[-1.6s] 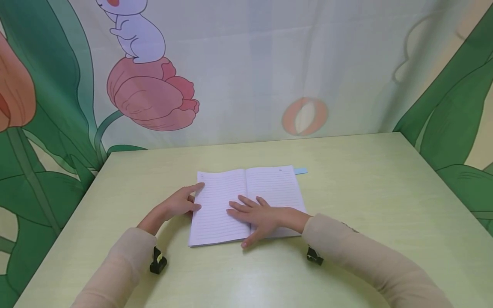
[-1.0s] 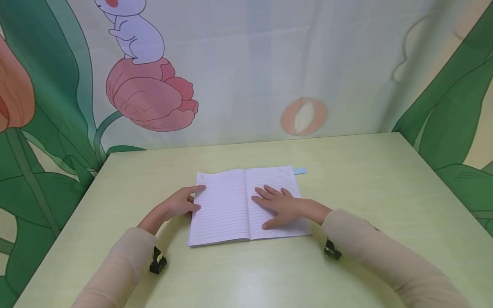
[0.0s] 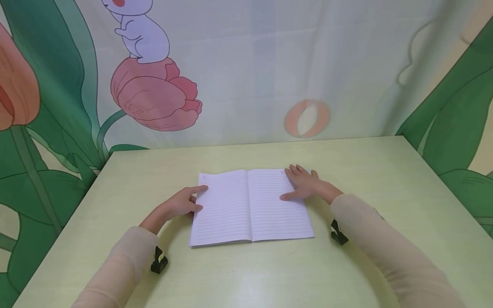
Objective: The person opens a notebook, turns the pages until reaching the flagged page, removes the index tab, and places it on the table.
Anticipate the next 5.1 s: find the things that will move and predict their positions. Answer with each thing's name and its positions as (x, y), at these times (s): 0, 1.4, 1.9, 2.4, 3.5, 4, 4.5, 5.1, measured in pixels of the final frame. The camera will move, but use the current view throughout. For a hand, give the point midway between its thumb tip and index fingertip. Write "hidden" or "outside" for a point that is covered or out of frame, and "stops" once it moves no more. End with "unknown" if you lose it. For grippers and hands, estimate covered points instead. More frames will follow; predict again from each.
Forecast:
right hand: (281, 180) (273, 174) (274, 164) (250, 173) (241, 188) (262, 181) (277, 179) (283, 178)

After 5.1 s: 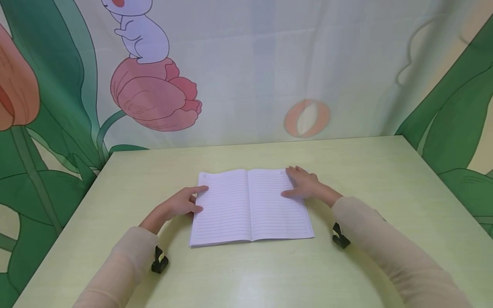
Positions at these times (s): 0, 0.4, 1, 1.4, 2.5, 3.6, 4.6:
right hand: (282, 178) (281, 177) (274, 182) (259, 191) unknown

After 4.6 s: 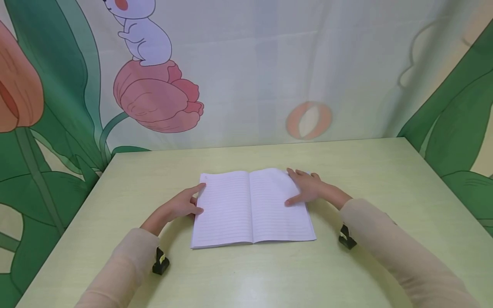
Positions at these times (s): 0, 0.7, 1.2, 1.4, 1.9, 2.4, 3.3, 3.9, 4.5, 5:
right hand: (283, 182) (269, 193) (248, 209) (247, 215) (247, 217) (262, 200) (285, 179) (279, 180) (256, 188) (247, 215)

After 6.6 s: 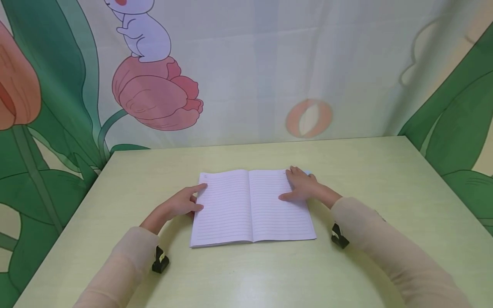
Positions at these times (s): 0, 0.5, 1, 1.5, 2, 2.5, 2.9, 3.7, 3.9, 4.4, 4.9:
right hand: (281, 180) (281, 178) (272, 180) (260, 188) (243, 203) (243, 208) (244, 206) (279, 181) (283, 177) (283, 176) (275, 176)

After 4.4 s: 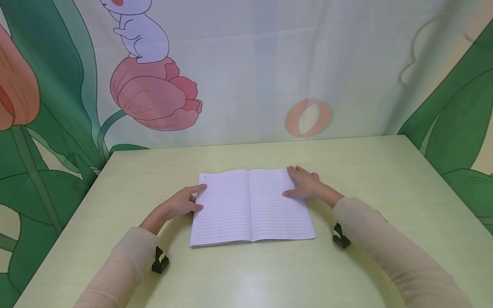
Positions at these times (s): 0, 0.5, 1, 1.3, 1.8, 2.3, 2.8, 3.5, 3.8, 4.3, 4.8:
left hand: (209, 194) (209, 194) (209, 193) (208, 194) (204, 182) (210, 193) (210, 194) (210, 194) (210, 194) (210, 194) (206, 183)
right hand: (283, 177) (275, 176) (260, 179) (246, 194) unknown

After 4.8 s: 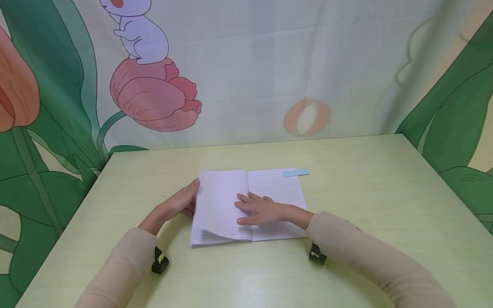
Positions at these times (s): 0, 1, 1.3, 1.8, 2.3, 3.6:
light blue index tab: (296, 173) (296, 173) (296, 173) (295, 173) (294, 175) (299, 158)
left hand: (206, 183) (210, 194) stops
right hand: (238, 206) (268, 189) (279, 182) (292, 173) (295, 174) (301, 158)

